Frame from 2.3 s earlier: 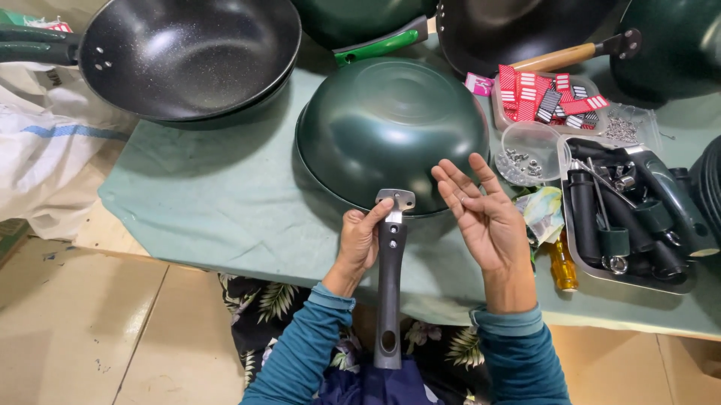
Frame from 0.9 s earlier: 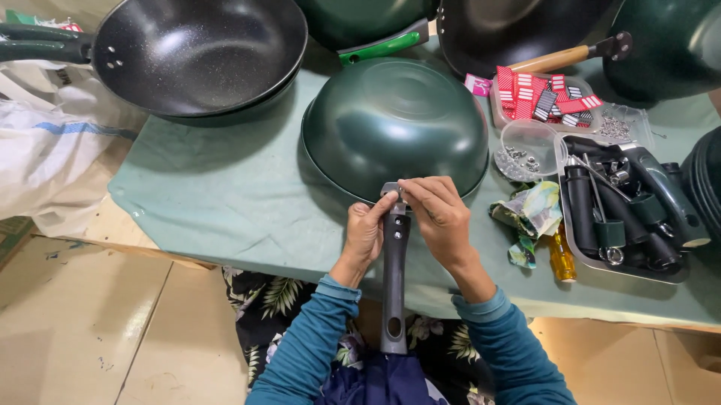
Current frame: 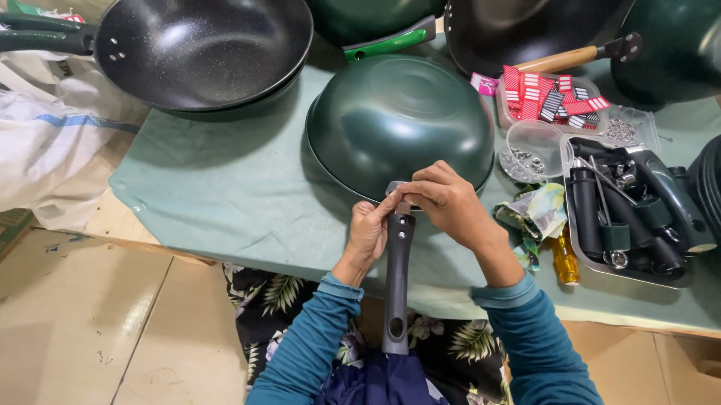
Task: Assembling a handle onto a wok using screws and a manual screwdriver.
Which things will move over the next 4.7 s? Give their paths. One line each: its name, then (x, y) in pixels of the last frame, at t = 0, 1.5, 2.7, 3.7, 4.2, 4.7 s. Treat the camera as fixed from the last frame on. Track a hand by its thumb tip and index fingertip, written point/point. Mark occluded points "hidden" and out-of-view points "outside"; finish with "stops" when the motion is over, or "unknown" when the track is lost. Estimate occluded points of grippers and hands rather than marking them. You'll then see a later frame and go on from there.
right hand: (406, 190)/(401, 186) (406, 193)/(401, 185) (438, 187)/(413, 192) (408, 188)/(414, 188) (413, 186)/(410, 190) (414, 187)/(408, 192)

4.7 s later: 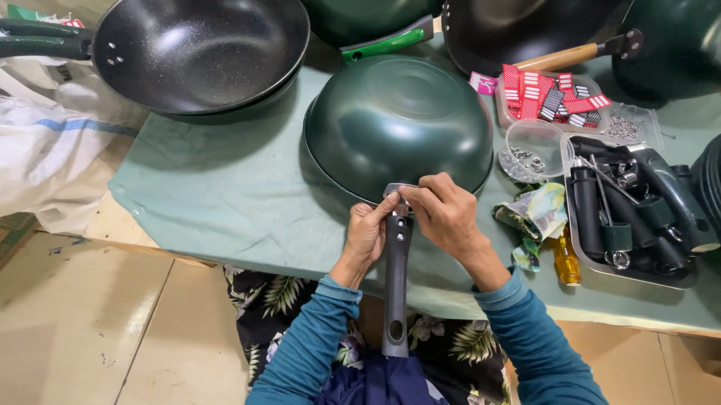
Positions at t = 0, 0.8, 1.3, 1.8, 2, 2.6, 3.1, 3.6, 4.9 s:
black handle with metal bracket: (397, 272) (394, 272) (389, 275) (425, 230) stops
left hand: (399, 198)/(400, 196) (395, 203)/(398, 205) (382, 218)/(374, 205) (402, 200)/(405, 175) (472, 170)/(487, 155) (512, 139)/(511, 134) (514, 129)/(507, 122) (510, 129)/(507, 127) (511, 130)/(507, 131)
right hand: (411, 188)/(405, 193) (405, 197)/(405, 195) (399, 206)/(396, 200) (432, 189)/(432, 183) (524, 154)/(515, 148) (525, 151)/(514, 146) (518, 151)/(512, 151) (523, 152)/(513, 151) (526, 134)/(527, 129)

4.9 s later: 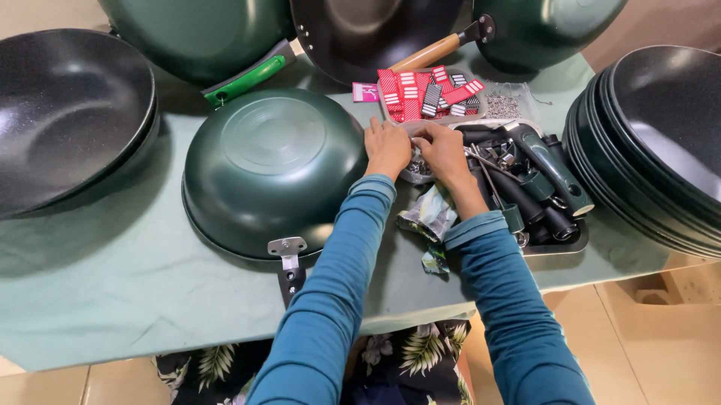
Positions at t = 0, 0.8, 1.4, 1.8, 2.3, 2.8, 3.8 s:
left hand: (400, 138)/(398, 139) (401, 136)/(397, 138) (404, 142)/(397, 140) (400, 140)/(396, 138) (402, 140)/(397, 138) (409, 151)/(398, 142) (403, 140)/(397, 135)

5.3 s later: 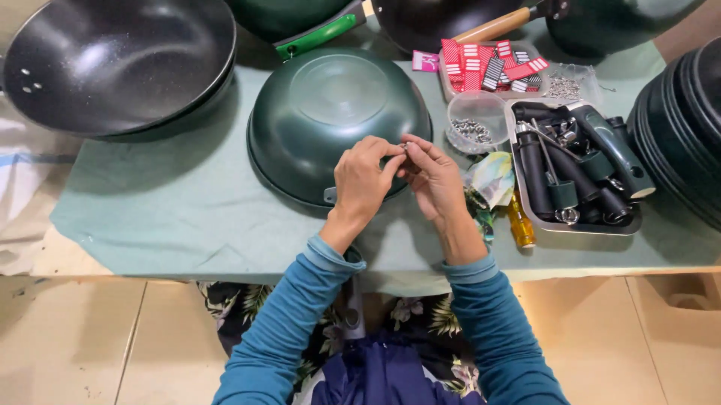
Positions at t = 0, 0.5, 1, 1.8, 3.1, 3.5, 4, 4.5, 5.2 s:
black handle with metal bracket: (353, 270) (353, 270) (348, 263) (362, 268) (341, 266) stops
small metal nut: (342, 190) (342, 190) (342, 190) (350, 184) (339, 180) stops
small silver screw: (403, 146) (400, 187) (394, 198) (379, 216) (368, 214) hidden hidden hidden (352, 185)
left hand: (404, 156)/(399, 155) (309, 204)/(308, 197) (332, 208)/(330, 201) (344, 201)/(351, 200) (335, 196)/(342, 191) (334, 197)/(340, 190) (333, 197)/(339, 189) (329, 194)/(336, 188) (330, 192)/(338, 193)
right hand: (409, 148)/(404, 140) (403, 187)/(399, 177) (398, 198)/(393, 187) (380, 214)/(371, 207) (374, 212)/(369, 204) (369, 198)/(370, 185) (357, 193)/(361, 170) (353, 182)/(352, 168) (356, 187)/(354, 176)

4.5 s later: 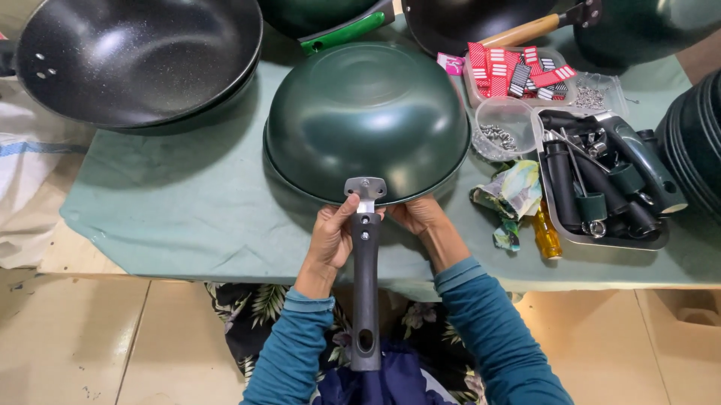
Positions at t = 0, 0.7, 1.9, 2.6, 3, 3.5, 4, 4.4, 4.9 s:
small metal nut: hidden hidden (429, 226) (387, 200) (386, 201) (385, 201) (387, 208) stops
left hand: (358, 199)/(364, 193) (360, 197)/(367, 199) (368, 197)/(371, 216) (367, 200)/(369, 214) (367, 199)/(370, 212) (365, 201)/(372, 206) (367, 199)/(372, 207) (365, 200)/(371, 210) (367, 199)/(367, 218)
right hand: (381, 188)/(379, 172) (386, 193)/(383, 182) (434, 229)/(432, 212) (391, 201)/(390, 197) (391, 202)/(388, 200) (386, 201)/(390, 194) (396, 199)/(391, 194) (388, 209)/(400, 205) (387, 206)/(394, 206)

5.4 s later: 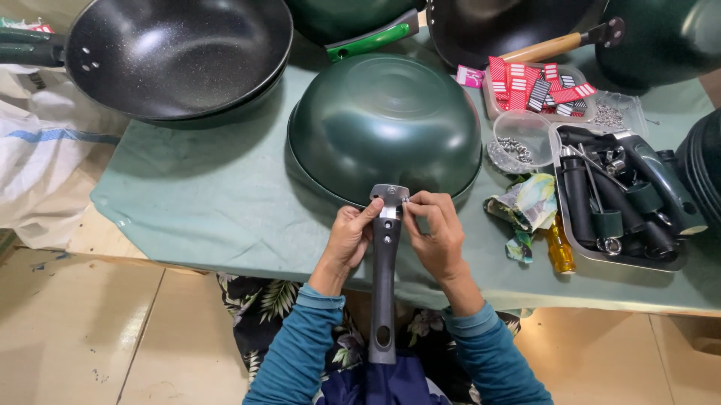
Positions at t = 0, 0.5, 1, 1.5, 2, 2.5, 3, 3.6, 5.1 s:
right hand: (405, 203)/(409, 203) (405, 202)/(407, 186) (401, 202)/(403, 196) (395, 202)/(406, 197) (392, 202)/(405, 198) (401, 204)/(406, 197) (394, 201)/(410, 199) (414, 210)/(411, 202) (432, 212)/(408, 212)

